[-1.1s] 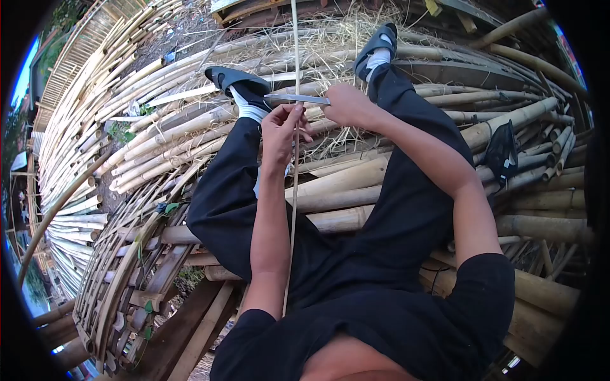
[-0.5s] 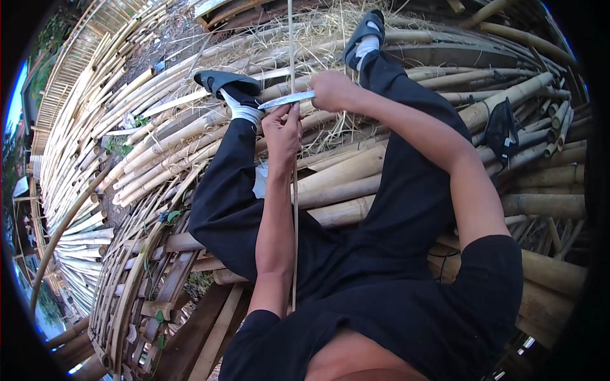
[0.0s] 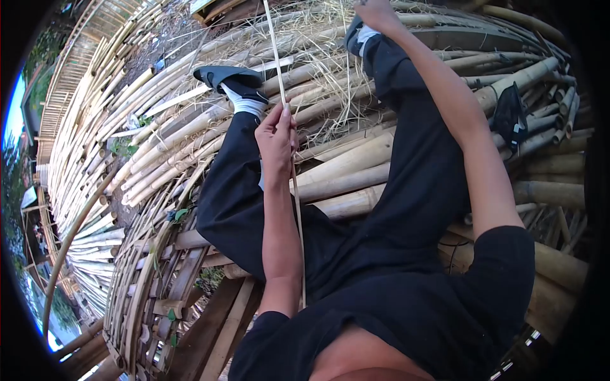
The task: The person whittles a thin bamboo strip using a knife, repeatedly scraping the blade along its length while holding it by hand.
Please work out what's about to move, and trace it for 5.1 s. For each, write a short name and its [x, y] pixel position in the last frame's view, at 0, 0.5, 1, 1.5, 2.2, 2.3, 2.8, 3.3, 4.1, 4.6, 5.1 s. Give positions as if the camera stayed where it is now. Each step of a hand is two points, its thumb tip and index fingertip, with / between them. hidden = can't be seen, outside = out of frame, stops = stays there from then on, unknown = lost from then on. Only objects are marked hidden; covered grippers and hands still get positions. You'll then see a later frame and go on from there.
thin bamboo strip: [291, 148] [301, 141] [298, 149] [298, 142] [302, 147] [302, 152] [300, 148] [302, 147] [296, 142] [294, 147] [300, 145]
metal-bladed knife: [301, 90] [300, 94] [308, 81] [317, 67] [304, 99] [303, 88] [300, 90] [302, 91] [299, 102] [299, 84] [298, 77]
left hand: [287, 109]/[288, 97] [302, 101]/[304, 99] [294, 101]/[295, 93] [296, 107]/[301, 99] [300, 105]/[308, 116] [297, 104]/[306, 103] [298, 102]/[302, 96] [300, 103]/[307, 102] [295, 106]/[301, 106] [289, 98]/[294, 103] [299, 106]/[302, 101]
right hand: [350, 11]/[356, 13] [321, 94]/[328, 89] [326, 32]/[337, 46] [303, 73]/[320, 81] [321, 96]/[326, 93] [322, 86]/[326, 83] [318, 95]/[327, 93] [320, 92]/[326, 88] [319, 103]/[323, 98] [318, 80]/[323, 75] [290, 82]/[298, 82]

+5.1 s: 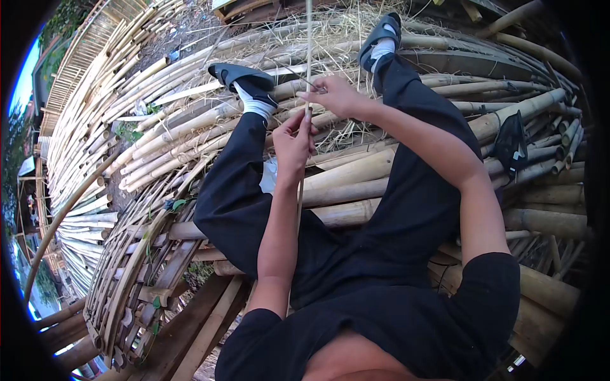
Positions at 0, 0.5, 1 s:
metal-bladed knife: [311, 85] [313, 107] [312, 113]
right hand: [302, 89]/[310, 90] [319, 107]/[334, 110] [328, 114]/[334, 111]

